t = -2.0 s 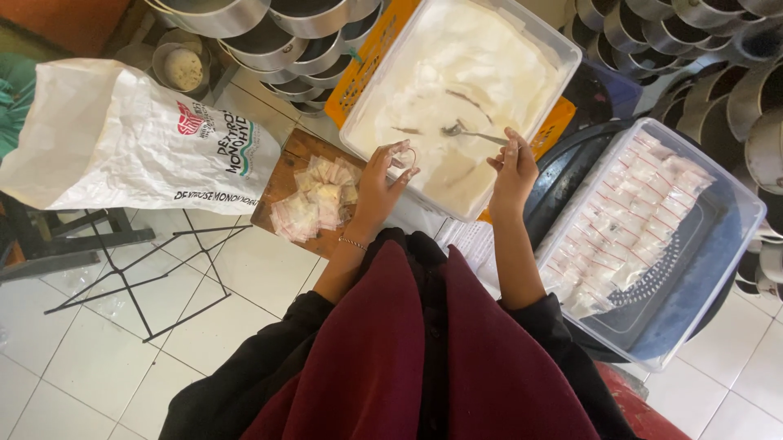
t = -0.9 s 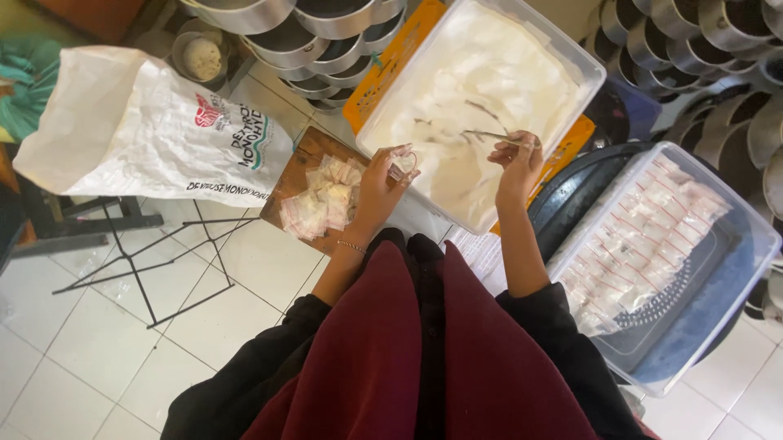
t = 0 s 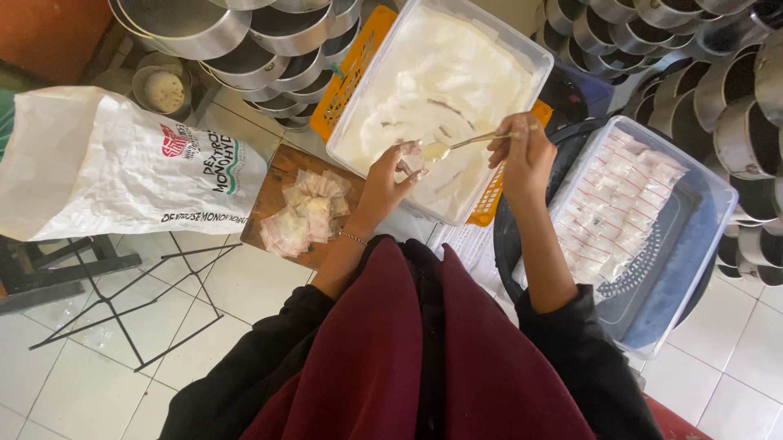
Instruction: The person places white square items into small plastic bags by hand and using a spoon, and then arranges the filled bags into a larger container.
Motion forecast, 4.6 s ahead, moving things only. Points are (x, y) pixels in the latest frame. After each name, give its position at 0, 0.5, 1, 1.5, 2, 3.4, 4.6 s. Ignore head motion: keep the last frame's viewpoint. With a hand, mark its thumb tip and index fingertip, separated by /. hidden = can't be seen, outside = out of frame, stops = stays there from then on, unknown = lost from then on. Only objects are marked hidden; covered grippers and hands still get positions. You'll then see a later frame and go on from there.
metal spoon: (467, 142) (445, 140) (446, 115) (426, 126) (467, 139) (456, 140) (455, 162)
small clear zip bag: (411, 160) (409, 161) (368, 167) (360, 175) (385, 166) (413, 165) (430, 183)
left hand: (427, 172)/(420, 144) (426, 175)/(416, 146) (386, 175)/(373, 152) (379, 181)/(362, 161) (401, 175)/(387, 151) (424, 180)/(417, 151) (420, 182)/(423, 168)
right hand: (523, 116)/(500, 133) (463, 118)/(452, 134) (476, 118)/(464, 118) (461, 127)/(445, 127) (513, 136)/(493, 139) (485, 124)/(472, 136) (447, 188)/(448, 183)

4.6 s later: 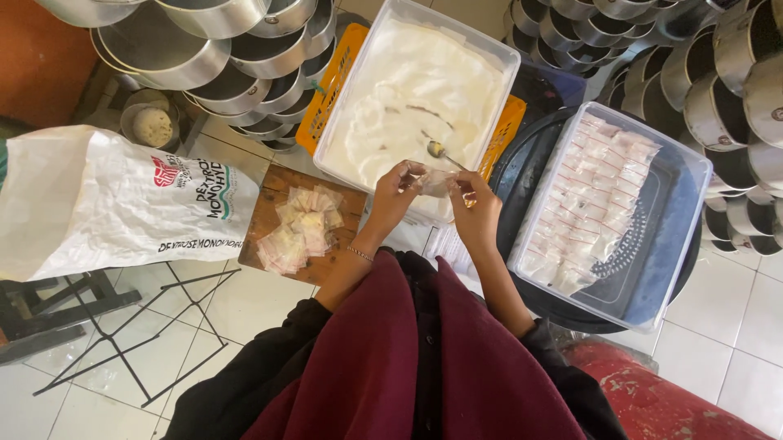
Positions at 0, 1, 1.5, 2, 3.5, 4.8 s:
small clear zip bag: (433, 182) (452, 183) (446, 182) (447, 184) (493, 202) (605, 247)
left hand: (424, 183)/(425, 169) (450, 177)/(451, 177) (444, 177)/(441, 177) (445, 183)/(445, 182) (488, 199)/(484, 194) (588, 266)/(603, 251)
right hand: (451, 185)/(452, 180) (464, 183)/(467, 181) (458, 181)/(460, 180) (457, 182)/(461, 179) (515, 202)/(508, 203) (610, 251)/(612, 245)

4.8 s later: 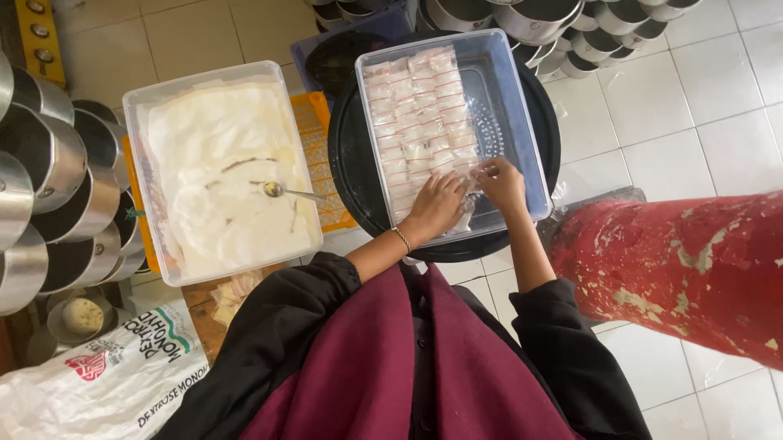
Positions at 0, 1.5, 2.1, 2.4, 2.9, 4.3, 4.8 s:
small clear zip bag: hidden hidden hidden hidden (222, 320) (179, 355) (199, 261)
left hand: (464, 206)/(468, 185) (198, 388)/(201, 379) (229, 356)/(236, 347) (218, 337)/(223, 328) (236, 327)/(244, 318) (173, 356)/(166, 355) (197, 265)/(196, 260)
right hand: (479, 178)/(479, 170) (234, 335)/(235, 331) (243, 308)/(241, 305) (210, 315)/(205, 311) (213, 316)/(195, 321) (192, 354)/(187, 353) (212, 257)/(207, 252)

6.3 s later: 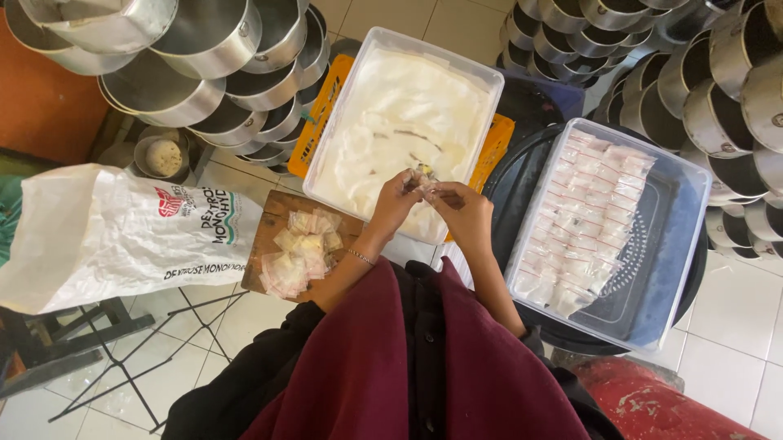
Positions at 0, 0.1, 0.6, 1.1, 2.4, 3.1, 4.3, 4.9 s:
metal spoon: (432, 177) (432, 177) (432, 177) (432, 177) (432, 177) (432, 177) (446, 179) (417, 164)
small clear zip bag: (425, 186) (425, 184) (421, 181) (414, 187) (415, 188) (414, 193) (375, 187) (337, 200)
left hand: (424, 192)/(425, 183) (424, 192)/(426, 182) (423, 182)/(424, 178) (416, 184)/(418, 180) (423, 206)/(417, 176) (419, 209)/(414, 183) (397, 193)/(378, 172) (354, 199)/(334, 187)
right hand: (430, 201)/(435, 188) (432, 200)/(436, 189) (431, 196)/(434, 185) (424, 194)/(426, 185) (428, 191)/(429, 186) (415, 199)/(419, 193) (458, 199)/(471, 186) (446, 166)/(429, 163)

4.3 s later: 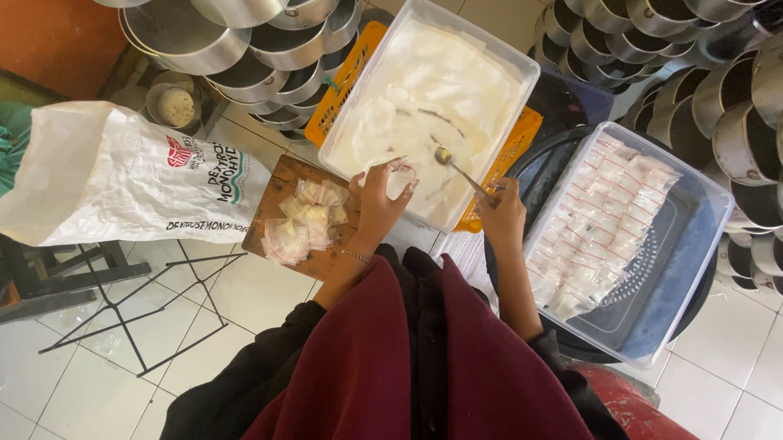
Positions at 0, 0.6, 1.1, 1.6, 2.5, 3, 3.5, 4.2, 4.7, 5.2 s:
metal spoon: (466, 177) (436, 158) (435, 165) (457, 167) (435, 162) (412, 163) (410, 187) (445, 167) (448, 159) (407, 172)
small clear zip bag: (399, 174) (358, 183) (350, 178) (387, 172) (405, 179) (400, 177) (352, 167) (369, 172) (398, 175) (403, 174)
left hand: (419, 183)/(404, 159) (374, 184)/(356, 168) (370, 180)/(351, 164) (404, 179)/(394, 160) (417, 190)/(408, 165) (411, 189)/(402, 163) (372, 170)/(350, 148) (390, 175)/(372, 153) (408, 186)/(399, 160) (412, 187)/(402, 162)
right hand: (477, 197)/(493, 186) (470, 163)/(453, 158) (480, 162)/(463, 166) (512, 168)/(495, 171) (478, 134)/(464, 150) (447, 155)/(439, 152) (451, 174)/(438, 180) (508, 150)/(488, 158) (521, 124)/(499, 139) (458, 122)/(448, 143)

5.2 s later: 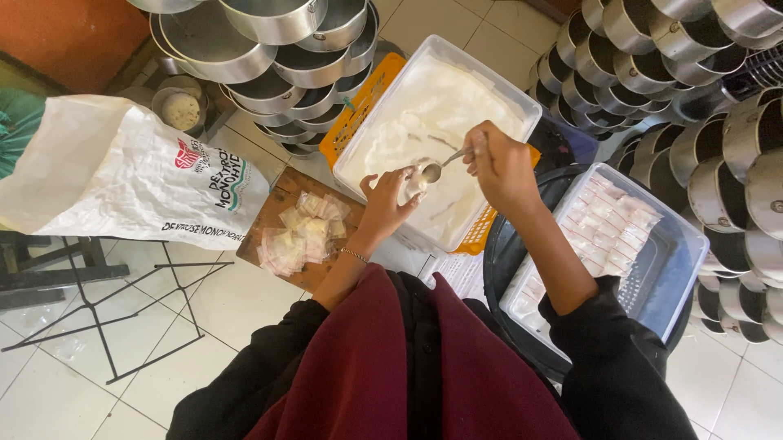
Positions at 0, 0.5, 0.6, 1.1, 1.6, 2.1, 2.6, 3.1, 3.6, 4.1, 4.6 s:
metal spoon: (449, 160) (461, 188) (453, 205) (453, 211) stops
small clear zip bag: (415, 181) (409, 178) (408, 175) (432, 182) (440, 188) (450, 187) (452, 179) (449, 178) (451, 181) (459, 190) (485, 201)
left hand: (423, 195)/(415, 169) (422, 190)/(412, 168) (420, 186)/(409, 165) (436, 198)/(432, 170) (434, 188)/(432, 180) (440, 193)/(439, 184) (445, 178)/(442, 168) (452, 179)/(452, 171) (446, 177)/(445, 174) (452, 187)/(448, 181) (481, 194)/(479, 194)
right hand: (480, 132)/(468, 150) (478, 203)/(472, 189) (454, 231)/(457, 222) (432, 212)/(449, 186) (451, 195)/(455, 189) (460, 191)/(461, 184) (466, 183)/(469, 182) (457, 177)/(464, 175) (467, 182)/(465, 182) (462, 189)/(468, 189) (503, 199)/(493, 204)

